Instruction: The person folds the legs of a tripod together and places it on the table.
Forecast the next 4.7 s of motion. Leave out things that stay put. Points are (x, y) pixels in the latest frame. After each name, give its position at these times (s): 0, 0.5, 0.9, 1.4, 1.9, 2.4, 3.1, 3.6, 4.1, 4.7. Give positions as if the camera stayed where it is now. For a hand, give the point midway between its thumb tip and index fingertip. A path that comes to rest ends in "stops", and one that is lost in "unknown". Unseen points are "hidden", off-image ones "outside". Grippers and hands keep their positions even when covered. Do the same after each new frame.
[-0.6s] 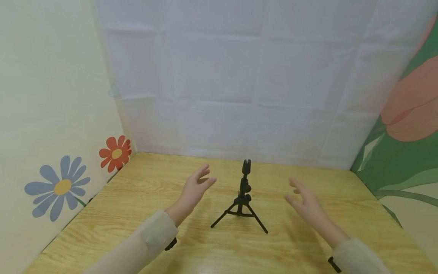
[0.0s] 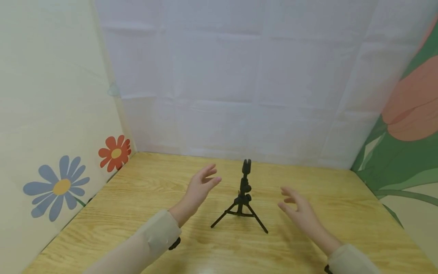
left hand: (211, 170) (215, 169) (219, 167) (224, 165) (232, 161) (240, 159) (243, 162) (244, 163) (243, 168) (241, 168)
right hand: (273, 195) (264, 199) (260, 203) (253, 207) (249, 209) (245, 210) (243, 212) stops

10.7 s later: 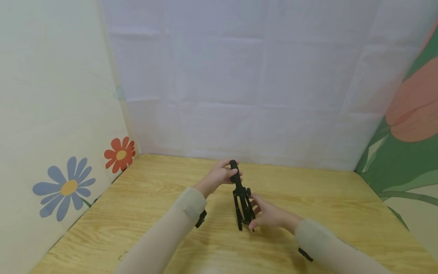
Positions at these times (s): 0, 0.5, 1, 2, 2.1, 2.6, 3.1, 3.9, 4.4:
right hand: (239, 210) (239, 212) (239, 214) (229, 217) (231, 216) (236, 214) stops

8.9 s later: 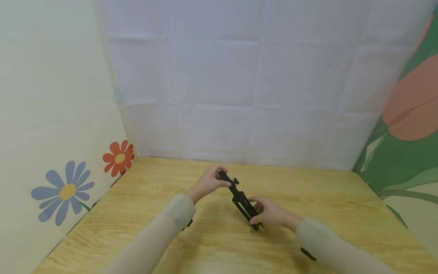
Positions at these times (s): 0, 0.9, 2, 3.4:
black mini tripod: (239, 198) (245, 201) (249, 206) (250, 210)
left hand: (222, 179) (220, 196) (225, 205) (225, 209)
right hand: (240, 211) (251, 205) (258, 208) (257, 212)

